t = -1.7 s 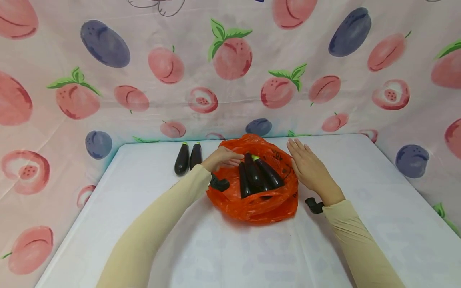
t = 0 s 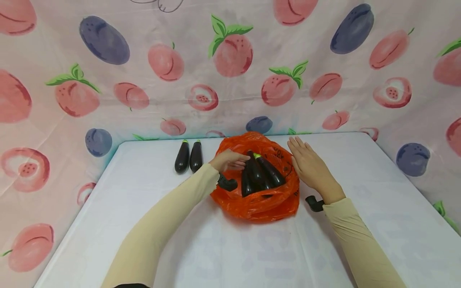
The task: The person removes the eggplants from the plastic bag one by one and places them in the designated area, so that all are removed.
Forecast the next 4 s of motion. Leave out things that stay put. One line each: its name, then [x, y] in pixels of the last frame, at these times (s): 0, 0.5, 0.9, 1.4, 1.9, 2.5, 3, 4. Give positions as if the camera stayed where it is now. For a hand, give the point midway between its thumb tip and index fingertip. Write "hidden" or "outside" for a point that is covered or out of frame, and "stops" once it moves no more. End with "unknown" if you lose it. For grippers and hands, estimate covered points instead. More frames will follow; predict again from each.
dark purple eggplant: [255, 171] [255, 172] [255, 171] [256, 169] [256, 168] [254, 165] [253, 164] [249, 157]
left hand: [247, 155] [250, 157] [250, 158] [256, 161] [255, 161] [254, 160] [252, 160] [246, 155]

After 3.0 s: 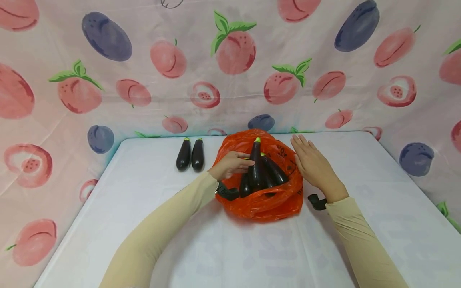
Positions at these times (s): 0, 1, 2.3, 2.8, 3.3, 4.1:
dark purple eggplant: [255, 162] [251, 155] [222, 153] [211, 152] [200, 153] [176, 150]
left hand: [254, 158] [248, 154] [219, 149] [208, 150] [196, 150] [174, 148]

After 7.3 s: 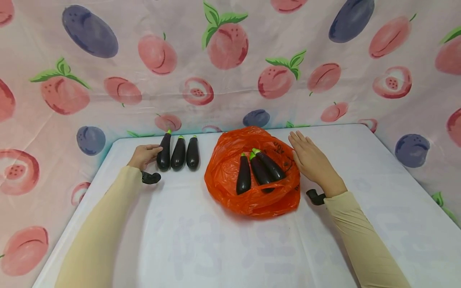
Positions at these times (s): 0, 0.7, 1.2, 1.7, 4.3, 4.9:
left hand: [163, 146] [165, 146] [165, 147] [164, 147] [183, 141] [210, 151]

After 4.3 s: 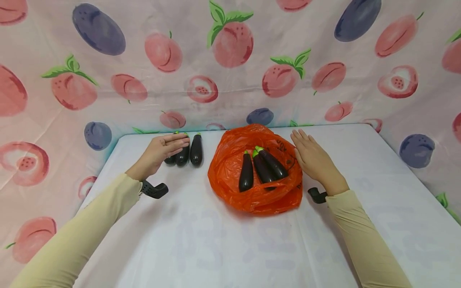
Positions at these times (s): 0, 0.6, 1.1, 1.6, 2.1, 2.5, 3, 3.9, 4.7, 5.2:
dark purple eggplant: [246, 172] [246, 172] [246, 172] [246, 172] [246, 172] [246, 172] [247, 172] [252, 172] [250, 170] [243, 160]
left hand: [187, 139] [213, 148] [226, 156] [234, 160] [242, 163] [247, 165] [249, 167] [251, 167] [249, 165] [241, 158]

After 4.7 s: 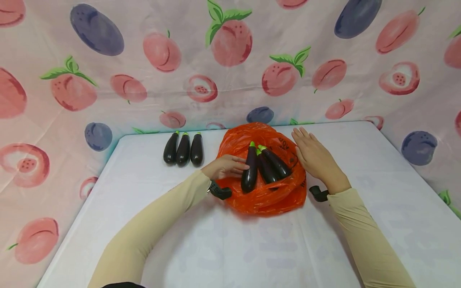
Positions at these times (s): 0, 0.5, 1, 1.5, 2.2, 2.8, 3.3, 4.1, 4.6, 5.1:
dark purple eggplant: [250, 169] [244, 160] [231, 152] [208, 146] [176, 140] [159, 138] [151, 140] [151, 143] [153, 147] [156, 148]
left hand: [249, 164] [241, 157] [229, 149] [206, 143] [174, 136] [157, 136] [148, 138] [151, 142] [154, 144] [155, 146]

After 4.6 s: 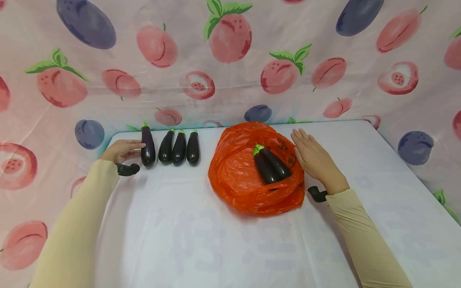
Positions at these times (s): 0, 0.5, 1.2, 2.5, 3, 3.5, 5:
left hand: [148, 143] [150, 144] [151, 145] [151, 143] [150, 143] [150, 143] [184, 136]

